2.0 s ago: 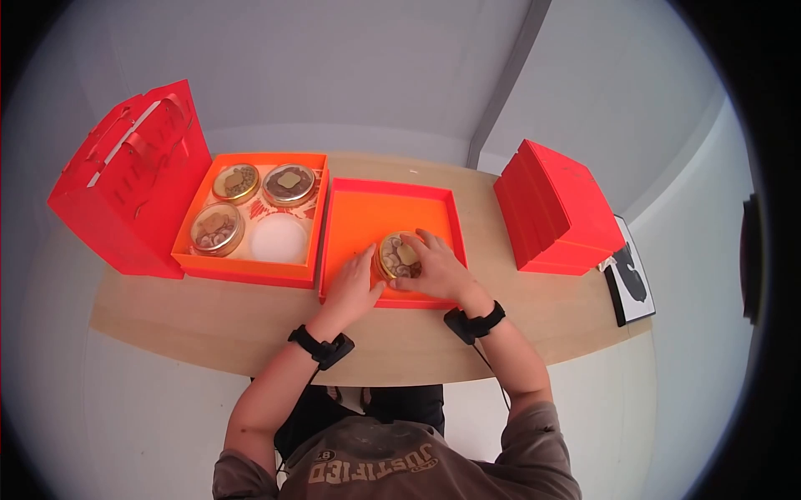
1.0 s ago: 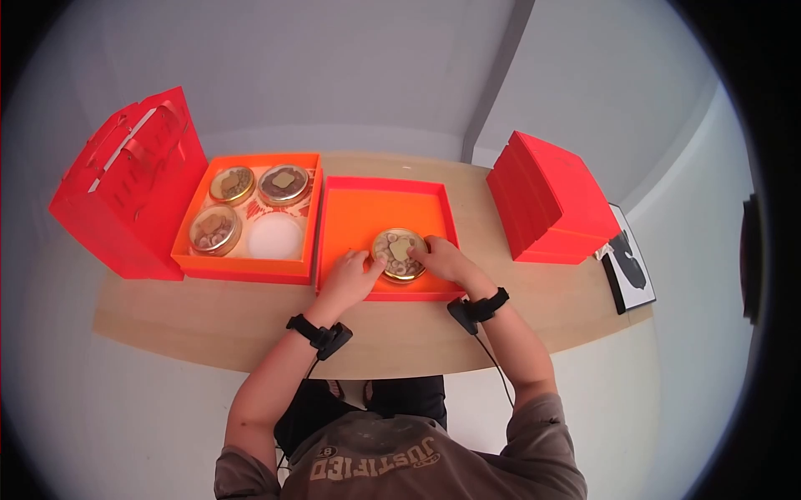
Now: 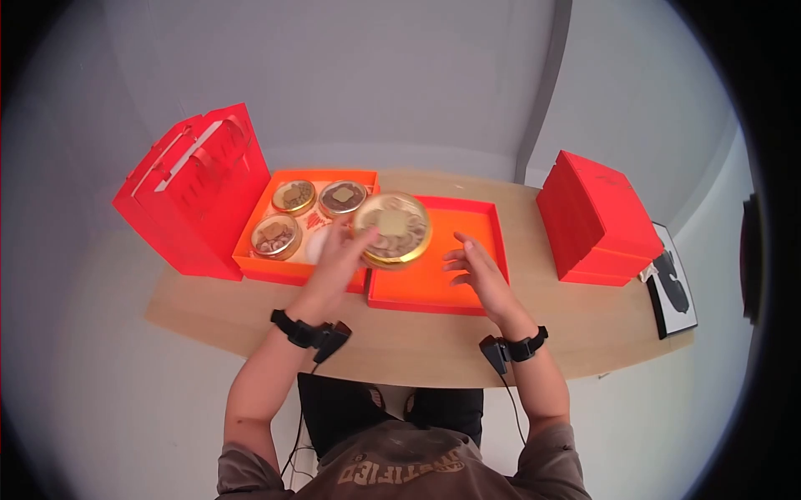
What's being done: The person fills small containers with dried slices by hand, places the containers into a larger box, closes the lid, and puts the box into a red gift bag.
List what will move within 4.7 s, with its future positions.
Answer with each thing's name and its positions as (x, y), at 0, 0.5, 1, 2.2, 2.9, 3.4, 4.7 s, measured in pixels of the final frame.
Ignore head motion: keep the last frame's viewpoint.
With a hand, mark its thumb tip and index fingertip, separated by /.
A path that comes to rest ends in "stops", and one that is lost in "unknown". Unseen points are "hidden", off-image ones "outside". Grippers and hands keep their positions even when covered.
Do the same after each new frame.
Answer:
round clear container of dried slices: (392, 234) (336, 232) (334, 240) (367, 264) stops
gold-rimmed clear container lid: (392, 227) (337, 225) (333, 235) (367, 259) stops
red box lid with orange interior: (438, 251) (438, 251) (438, 251) (438, 251) (438, 250) (454, 224) (360, 122)
orange and red box base with insert: (309, 229) (309, 229) (309, 229) (310, 228) (308, 228) (308, 230) (339, 245)
left hand: (378, 229)/(366, 217) (328, 222)/(306, 212) (321, 233)/(308, 210) (327, 267)/(325, 257) (332, 275)/(330, 269) (340, 275)/(337, 270) (413, 166)/(389, 168)
right hand: (464, 243)/(449, 239) (485, 268)/(477, 260) (484, 275)/(477, 264) (505, 277)/(503, 264) (508, 288)/(506, 275) (525, 253)/(533, 238) (373, 252)/(439, 182)

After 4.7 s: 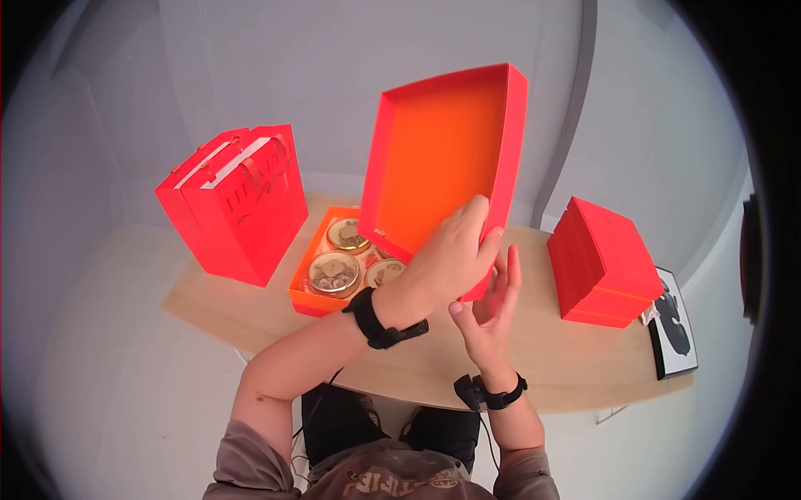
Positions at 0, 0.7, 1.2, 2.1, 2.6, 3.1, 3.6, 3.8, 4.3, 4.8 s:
red box lid with orange interior: (441, 172) (490, 241) (500, 239) (510, 257) (539, 277) (522, 297) (511, 296) stops
left hand: (499, 230)/(477, 228) (409, 245)/(411, 245) (392, 291)/(405, 285) (415, 289)/(414, 285) (416, 301)/(414, 300) (423, 314)/(429, 314) (441, 344)/(442, 344) (452, 363)/(454, 360) (469, 370)/(468, 365) (464, 344)/(467, 338)
right hand: (452, 301)/(513, 244) (523, 342)/(532, 292) (530, 359)/(545, 302) (558, 354)/(557, 314) (601, 344)/(592, 317) (581, 339)/(569, 321) (566, 335)/(556, 330) (563, 335)/(555, 333) (526, 331)/(508, 331) (469, 311)/(451, 317)

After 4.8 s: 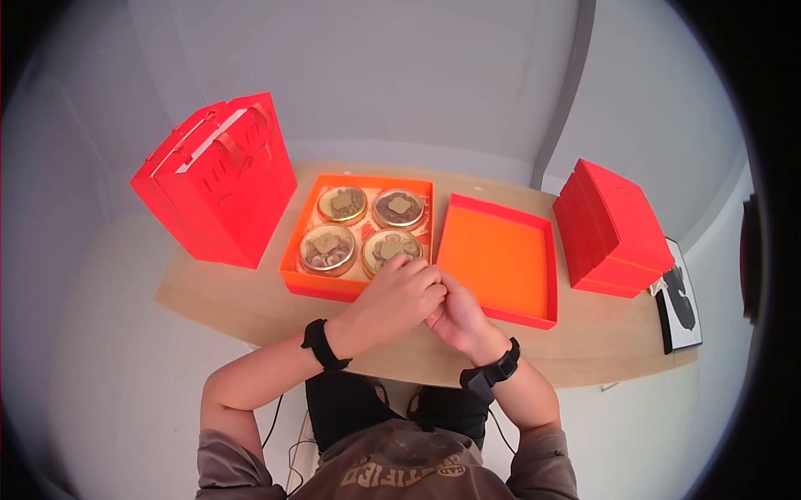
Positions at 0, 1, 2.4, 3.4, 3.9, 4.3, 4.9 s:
gold-rimmed clear container lid: (392, 250) (401, 255) (375, 226) (398, 251) (391, 243) (381, 235) (384, 244)
left hand: (431, 302)/(434, 295) (400, 284)/(411, 236) (377, 256)/(375, 194) (399, 283)/(413, 229) (391, 278)/(403, 218) (384, 269)/(389, 208) (385, 280)/(395, 220)
right hand: (439, 266)/(418, 272) (422, 300)/(419, 277) (402, 209)/(390, 221) (425, 268)/(429, 256) (426, 266)/(429, 261) (415, 250)/(412, 244) (426, 257)/(422, 240)

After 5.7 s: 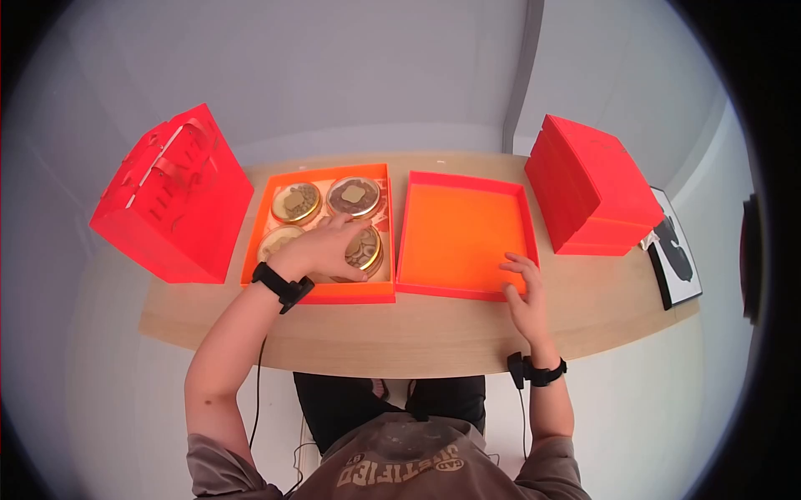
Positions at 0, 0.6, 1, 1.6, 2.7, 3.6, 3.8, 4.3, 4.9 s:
gold-rimmed clear container lid: (357, 246) (357, 245) (356, 250) (357, 254) (304, 291) (304, 291) (304, 291) hidden hidden
red box lid with orange interior: (467, 235) (466, 235) (467, 236) (467, 237) (467, 206) (314, 191) (312, 198) (311, 217) (315, 225)
left hand: (358, 279)/(365, 222) (357, 279)/(366, 224) (357, 278)/(367, 222) (365, 280)/(372, 223) (451, 292)/(444, 237) (214, 256)/(226, 230) (228, 258)/(241, 255) (224, 264)/(252, 291) (233, 273)/(240, 292)
right hand: (508, 288)/(502, 270) (537, 288)/(543, 275) (535, 285)/(533, 281) (533, 286)/(534, 280) (539, 223)/(546, 202) (427, 237)/(406, 232) (402, 217)/(391, 216) (380, 217)/(387, 219) (377, 237)/(395, 226)

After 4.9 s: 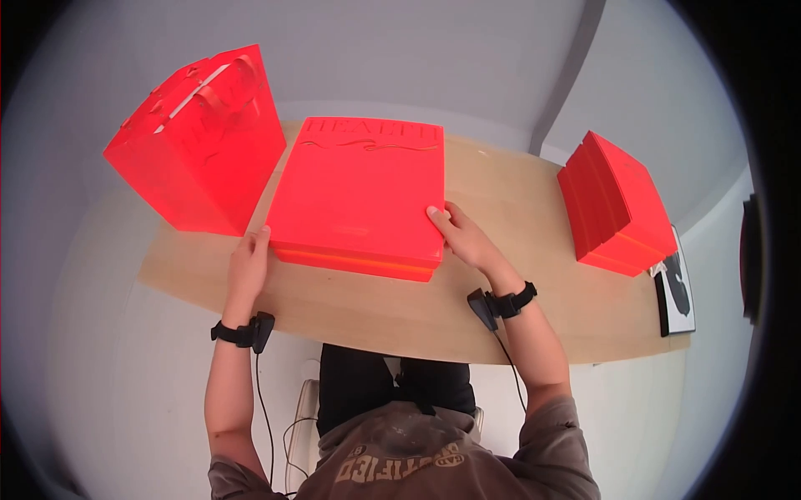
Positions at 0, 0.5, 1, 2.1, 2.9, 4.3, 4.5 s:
left hand: (264, 226)/(265, 248) (312, 182)/(298, 155) (316, 183)/(305, 155) (318, 190)/(305, 160) (319, 218)/(301, 189) (275, 299)/(282, 283) (274, 295)/(279, 288)
right hand: (428, 211)/(441, 205) (435, 166)/(444, 151) (433, 167)/(444, 154) (428, 176)/(440, 161) stops

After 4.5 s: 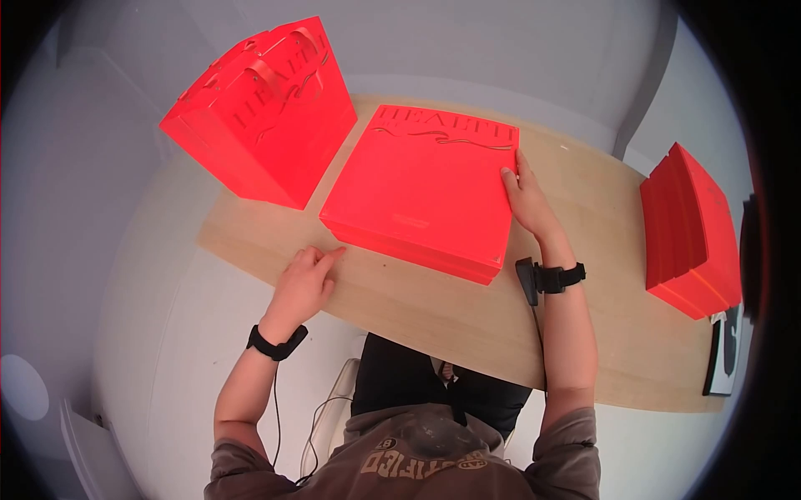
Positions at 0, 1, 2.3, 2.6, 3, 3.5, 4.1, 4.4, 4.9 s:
red box lid with orange interior: (425, 185) (425, 185) (475, 244) (487, 255) (489, 261) (491, 265) (488, 304) (501, 290) (512, 254)
orange and red box base with insert: (423, 201) (423, 201) (478, 248) (488, 258) (490, 264) (489, 268) (487, 305) (499, 298) (511, 269)
left hand: (325, 276)/(331, 269) (356, 277)/(362, 273) (393, 346)/(400, 337) (394, 334)/(393, 305) (398, 209)/(383, 166) (405, 202)/(394, 201) (406, 280)/(420, 251) (404, 280)/(420, 245) (425, 284)/(434, 248)
right hand: (505, 167)/(515, 150) (504, 168)/(514, 150) (574, 282)/(565, 262) (615, 332)/(608, 314) (521, 405)/(509, 393) (522, 397)/(513, 372) (537, 400)/(500, 391) (553, 396)/(530, 376) (619, 324)/(594, 299)

